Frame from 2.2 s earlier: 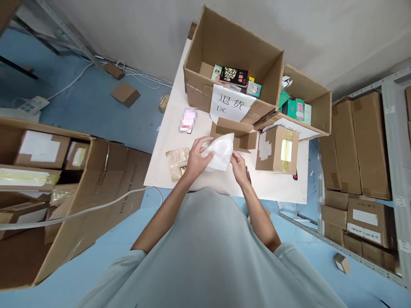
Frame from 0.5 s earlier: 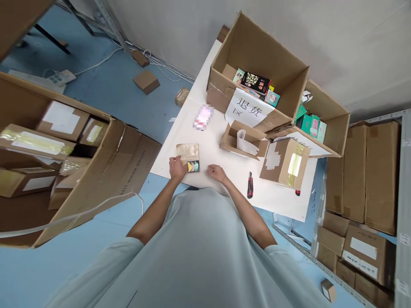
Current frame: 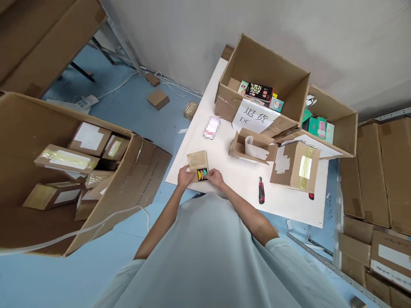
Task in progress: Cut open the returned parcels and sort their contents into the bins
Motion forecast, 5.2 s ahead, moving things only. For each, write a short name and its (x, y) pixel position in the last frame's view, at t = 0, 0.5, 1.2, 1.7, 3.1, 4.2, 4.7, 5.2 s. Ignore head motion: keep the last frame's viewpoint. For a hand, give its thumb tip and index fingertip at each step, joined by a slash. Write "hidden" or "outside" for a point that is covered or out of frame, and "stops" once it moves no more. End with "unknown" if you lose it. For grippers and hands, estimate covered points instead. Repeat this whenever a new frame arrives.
flat tan product box with colorful logo: (198, 166) (244, 166) (281, 160) (289, 169) (280, 169) (274, 167) (282, 165) (268, 166)
left hand: (194, 172)/(190, 164) (238, 175)/(236, 169) (281, 172)/(273, 169) (290, 174)/(277, 161) (285, 172)/(273, 162) (274, 165)/(268, 162) (285, 165)/(269, 172) (266, 161)/(256, 173)
right hand: (206, 176)/(209, 175) (249, 156)/(251, 150) (283, 169)/(282, 163) (310, 176)/(296, 172) (305, 176)/(291, 169) (301, 177)/(293, 172) (311, 176)/(301, 177) (292, 177)/(283, 178)

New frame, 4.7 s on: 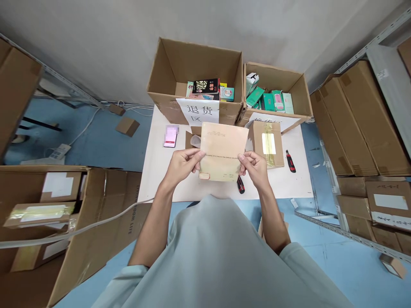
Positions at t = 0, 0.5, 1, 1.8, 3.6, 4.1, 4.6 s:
white foam wrap: (196, 141) (196, 141) (198, 142) (200, 143) (317, 261) hidden hidden
flat tan product box with colorful logo: (222, 152) (216, 158) (209, 141) (182, 85) hidden hidden hidden
small open cardboard box: (193, 139) (193, 139) (193, 139) (206, 143) (282, 237) (279, 227) (279, 227)
left hand: (207, 153)/(201, 164) (197, 154)/(204, 168) (194, 133)/(195, 126) (189, 141)/(188, 147) (307, 241)/(303, 234) (273, 201)/(267, 196) (233, 180)/(230, 176)
right hand: (239, 155)/(240, 159) (231, 161)/(232, 164) (220, 141)/(221, 134) (223, 141)/(225, 143) (329, 290)/(318, 279) (286, 206)/(281, 202) unknown

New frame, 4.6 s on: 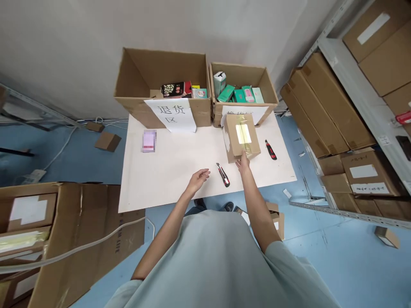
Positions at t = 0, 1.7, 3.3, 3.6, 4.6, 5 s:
cardboard parcel with yellow tape: hidden (210, 162) (201, 160) (198, 162) (214, 166) (211, 166)
left hand: (210, 172)/(210, 171) (193, 181)/(188, 166) (180, 182)/(179, 178) (171, 167)/(172, 166) (207, 174)/(209, 168) (194, 169)/(193, 168)

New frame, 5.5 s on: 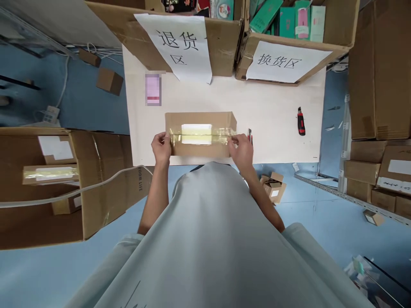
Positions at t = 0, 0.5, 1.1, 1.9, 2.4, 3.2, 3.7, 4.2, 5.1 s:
cardboard parcel with yellow tape: (201, 134) (191, 133) (211, 145) (203, 131) (204, 129) (196, 131) (195, 131) (200, 132) (207, 134)
red and black utility knife: (250, 136) (250, 136) (250, 136) (251, 150) (241, 147) (141, 132) (136, 135) (140, 134) (250, 119)
left hand: (167, 134)/(167, 135) (155, 135)/(156, 135) (181, 150)/(178, 149) (174, 138)/(172, 137) (174, 136)/(173, 135) (178, 140)/(177, 133) stops
right hand: (227, 137)/(227, 140) (193, 137)/(198, 138) (243, 151)/(242, 154) (242, 133)/(242, 136) (244, 144)/(247, 145) (190, 138)/(190, 131) (187, 138)/(185, 131) (189, 135)/(185, 132) (257, 129)/(249, 130)

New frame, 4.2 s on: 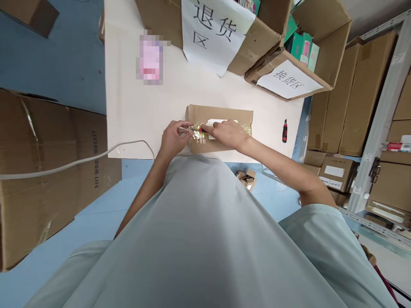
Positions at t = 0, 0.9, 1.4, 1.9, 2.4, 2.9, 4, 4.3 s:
cardboard parcel with yellow tape: (219, 129) (219, 131) (216, 130) (229, 130) (228, 129) (225, 131) (223, 130) (222, 129)
red and black utility knife: (204, 130) (266, 133) (267, 134) (268, 141) (270, 142) (266, 136) (267, 141) (263, 142)
left hand: (192, 133)/(193, 125) (195, 131)/(192, 123) (196, 130)/(192, 124) (224, 127)/(222, 116) (254, 133)/(250, 129) (255, 134)/(252, 129) (250, 132)/(250, 129) (246, 132)/(248, 129)
right hand: (213, 132)/(204, 127) (268, 136)/(258, 134) (263, 136)/(255, 132) (261, 141)/(254, 137) (261, 147)/(258, 135) (252, 151)/(254, 133) (259, 153)/(257, 140) (255, 156)/(254, 141)

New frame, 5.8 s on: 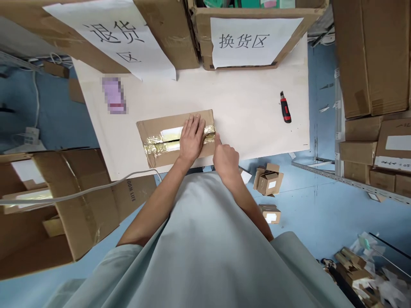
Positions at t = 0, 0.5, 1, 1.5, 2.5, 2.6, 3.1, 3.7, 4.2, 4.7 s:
cardboard parcel with yellow tape: (177, 138) (178, 137) (179, 137) (180, 138) (163, 127) (161, 126) (200, 121) (197, 121) (198, 122) (201, 128)
red and black utility knife: (216, 136) (222, 144) (159, 158) (215, 140) (224, 140) (225, 140) (250, 137) (234, 126) (235, 139) (235, 134)
left hand: (207, 131)/(206, 118) (206, 134)/(203, 118) (144, 126)/(146, 114) (153, 140)/(153, 124) unknown
right hand: (221, 152)/(217, 132) (225, 152)/(225, 135) (160, 166)/(160, 145) (211, 150)/(225, 138) unknown

